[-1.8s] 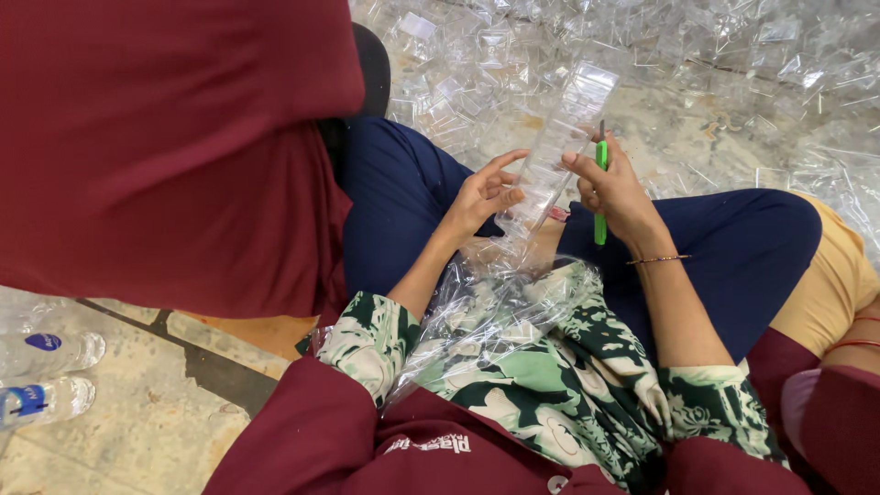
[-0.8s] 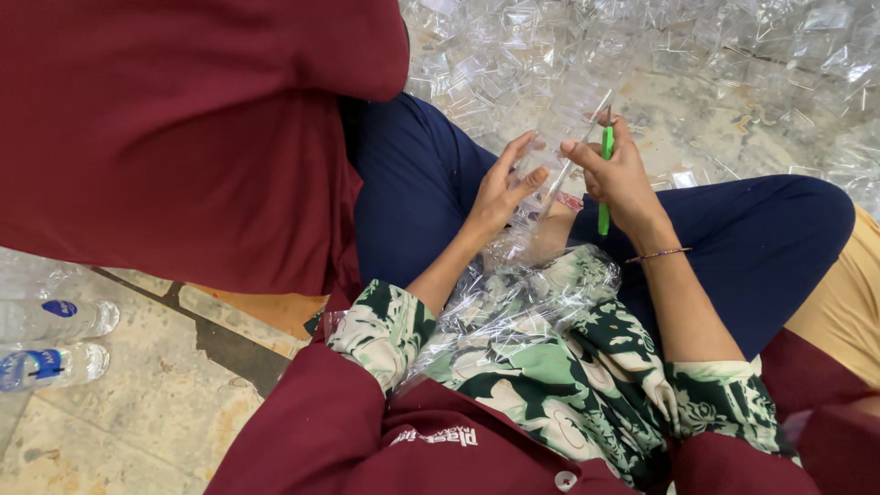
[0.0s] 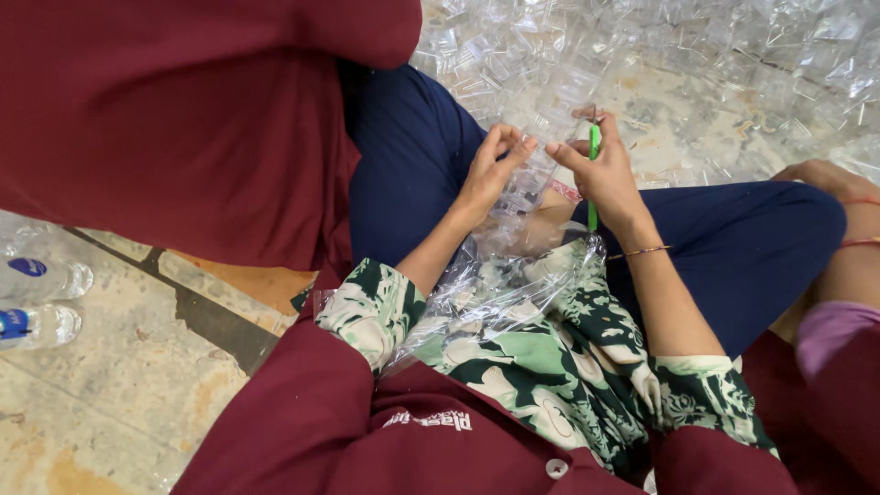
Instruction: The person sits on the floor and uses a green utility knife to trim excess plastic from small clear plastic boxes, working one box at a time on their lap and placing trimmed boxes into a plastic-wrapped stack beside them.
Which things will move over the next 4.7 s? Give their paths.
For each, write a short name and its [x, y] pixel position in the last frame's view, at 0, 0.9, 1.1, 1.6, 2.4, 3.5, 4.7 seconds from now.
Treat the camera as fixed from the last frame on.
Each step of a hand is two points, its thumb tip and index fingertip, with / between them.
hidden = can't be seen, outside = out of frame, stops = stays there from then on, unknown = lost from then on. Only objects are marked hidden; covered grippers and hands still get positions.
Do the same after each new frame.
green utility knife: [594, 172] [591, 177] [603, 167] [604, 171] [685, 88] [591, 33] outside
stack of clear plastic boxes: [547, 148] [535, 167] [538, 171] [551, 158] [610, 102] stops
small clear plastic box: hidden hidden hidden hidden hidden [525, 19] outside
left hand: [531, 143]/[522, 141] [530, 175]/[526, 97] [535, 181]/[539, 104] [508, 242]/[521, 168] [560, 141]/[583, 91] [531, 42]/outside outside
right hand: [551, 147]/[573, 116] [553, 150]/[560, 121] [584, 125]/[585, 102] [559, 159]/[580, 116] [641, 113]/[667, 69] [565, 68]/[587, 18] outside

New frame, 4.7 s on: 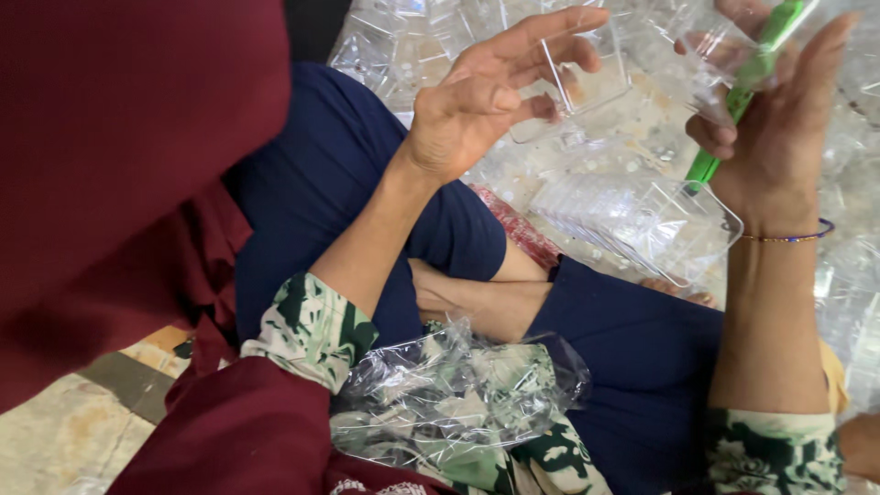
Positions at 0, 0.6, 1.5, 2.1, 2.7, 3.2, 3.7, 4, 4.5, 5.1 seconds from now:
green utility knife: [743, 91] [837, 166] [768, 312] outside [844, 341] [790, 357] [733, 340] [671, 242] [640, 259] [640, 259]
stack of clear plastic boxes: [633, 220] [633, 220] [633, 220] [633, 220] [633, 220] [634, 220] [623, 213] [616, 162] [561, 165] [572, 182]
clear plastic bag: [457, 392] [457, 392] [457, 392] [457, 392] [457, 392] [457, 392] [457, 392] [457, 392] [457, 392] [418, 358]
small clear plastic box: [575, 83] [544, 106] [574, 121] outside outside [803, 245] hidden hidden hidden hidden
small clear plastic box: [740, 52] outside [704, 301] [870, 357] outside [755, 264] hidden hidden hidden hidden
left hand: [498, 113]/[581, 28] [478, 101]/[563, 51] [536, 167]/[574, 81] [599, 282]/[624, 126] [550, 261]/[579, 153] [551, 242]/[577, 170] [551, 240]/[566, 177] [550, 239]/[562, 174] [519, 235]/[527, 177] [528, 414]/[496, 408]
right hand: [850, 48]/[729, 51] outside/[879, 84] [689, 316]/[699, 212] outside outside [712, 309]/[800, 236] [668, 305]/[738, 219] [649, 215]/[728, 158] [518, 246]/[552, 189] [548, 274]/[588, 223]

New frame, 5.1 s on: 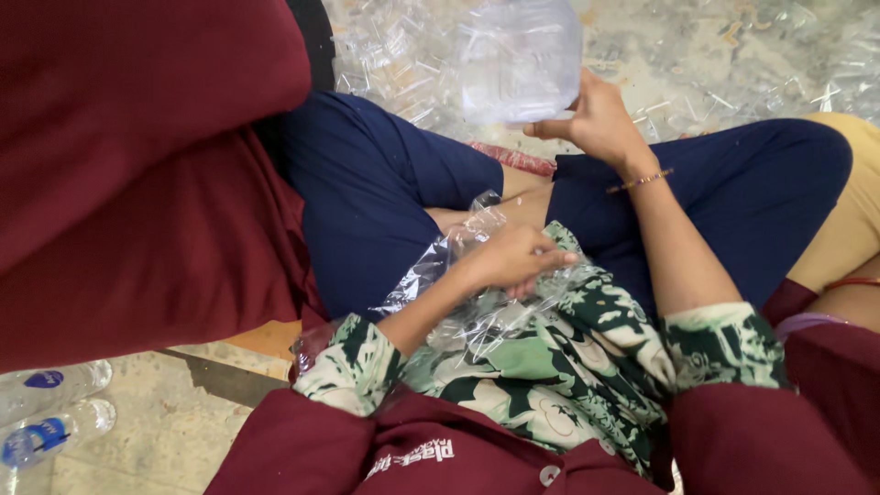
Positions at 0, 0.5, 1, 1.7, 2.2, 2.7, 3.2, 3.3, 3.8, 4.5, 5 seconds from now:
stack of clear plastic boxes: [520, 62] [683, 19] [737, 107] [824, 170] [718, 168] [612, 180] [540, 199] [531, 185] [559, 234] [580, 316] [578, 290]
clear plastic bag: [481, 289] [416, 239] [451, 189] [552, 171] [538, 176] [551, 78] [497, 88] [512, 131] [615, 258] [614, 299] [612, 274]
left hand: [572, 255]/[548, 272] [456, 93]/[437, 117] [528, 67]/[548, 67] [653, 108]/[725, 87] [576, 108]/[602, 116] [478, 60]/[534, 0] [530, 193]/[601, 126] [536, 239]/[613, 170] [638, 401]/[733, 393] [806, 492]/[864, 439] [715, 417]/[671, 384]
right hand: [532, 131]/[545, 81] [591, 160]/[596, 150] [610, 220]/[629, 177] [668, 255]/[715, 194] [612, 285]/[633, 233] [610, 303]/[634, 243] [592, 284]/[615, 239] [596, 273]/[607, 239] [613, 271]/[603, 251] [715, 374]/[702, 353] [696, 205]/[689, 180]

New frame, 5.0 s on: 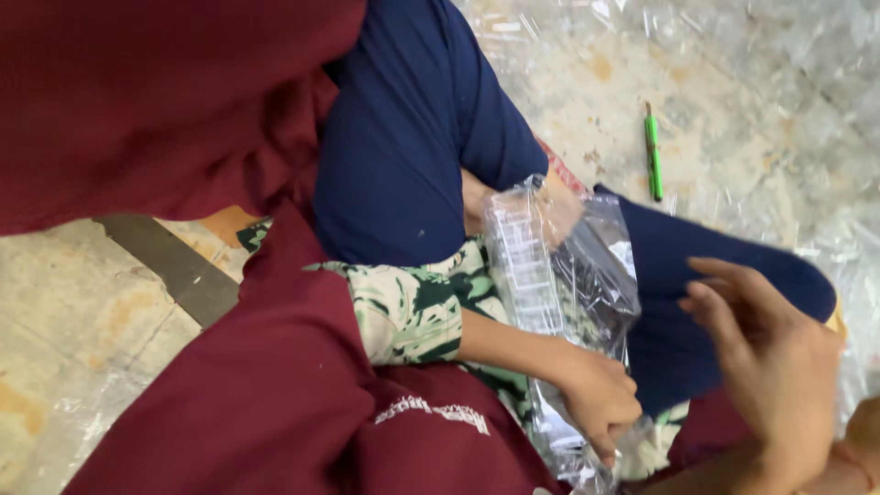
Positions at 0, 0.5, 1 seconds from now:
stack of clear plastic boxes: [536, 309] [530, 269] [528, 289]
clear plastic bag: [571, 309] [560, 260] [552, 267]
left hand: [605, 463]/[579, 422] [607, 387]/[607, 387] [594, 344]/[593, 341]
right hand: [707, 294]/[708, 270] [525, 43]/[515, 12] [465, 28]/[468, 7]

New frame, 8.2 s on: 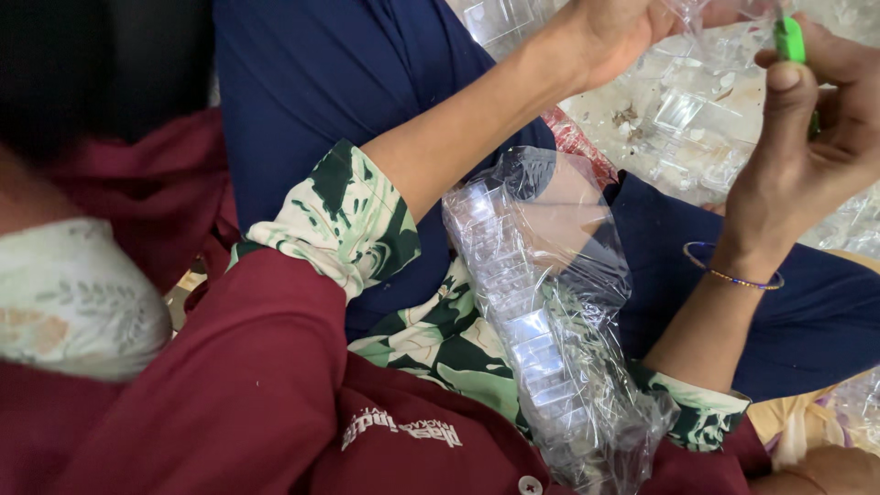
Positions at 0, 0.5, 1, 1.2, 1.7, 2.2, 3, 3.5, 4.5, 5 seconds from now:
green utility knife: [793, 58] [758, 38] [812, 40] [789, 48] [782, 45] [704, 36] [800, 106] [799, 93] [733, 55] [667, 57]
small clear plastic box: [722, 25] [695, 16] [705, 5] [709, 0] [703, 3] outside [789, 8] [762, 2] outside outside
right hand: [784, 71]/[791, 49] [750, 73]/[747, 56] [802, 50]/[792, 45] [774, 62]/[777, 51] [766, 53]/[771, 43] [712, 43]/[716, 32] [838, 47]/[850, 1] [791, 46]/outside [731, 51]/[746, 40] [676, 64]/[681, 59]

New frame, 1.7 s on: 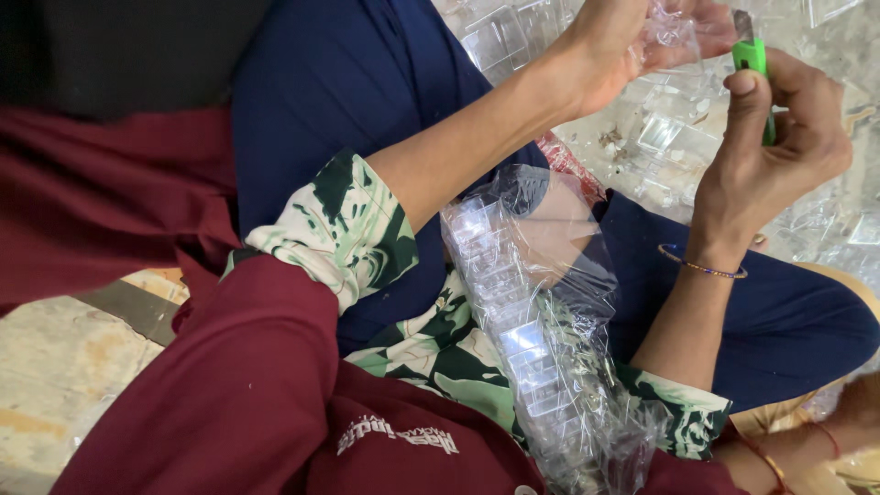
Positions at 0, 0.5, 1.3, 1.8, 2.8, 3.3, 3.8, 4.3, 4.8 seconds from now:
green utility knife: [752, 69] [682, 60] [771, 124] [769, 112] [709, 77] [649, 77] [690, 99] [659, 98] [683, 74]
small clear plastic box: [681, 30] [662, 25] [757, 36] [733, 30] outside outside outside outside outside
left hand: outside/[708, 8] outside outside [756, 45]/outside outside outside outside [724, 7]/outside outside
right hand: [739, 76]/[743, 67] [689, 66]/[692, 56] [802, 72]/[811, 31] [760, 69]/[775, 19] [706, 73]/[720, 64] [657, 84]/[662, 80] [676, 108]/[691, 99] [652, 104]/[666, 92] [680, 90]/[695, 80]

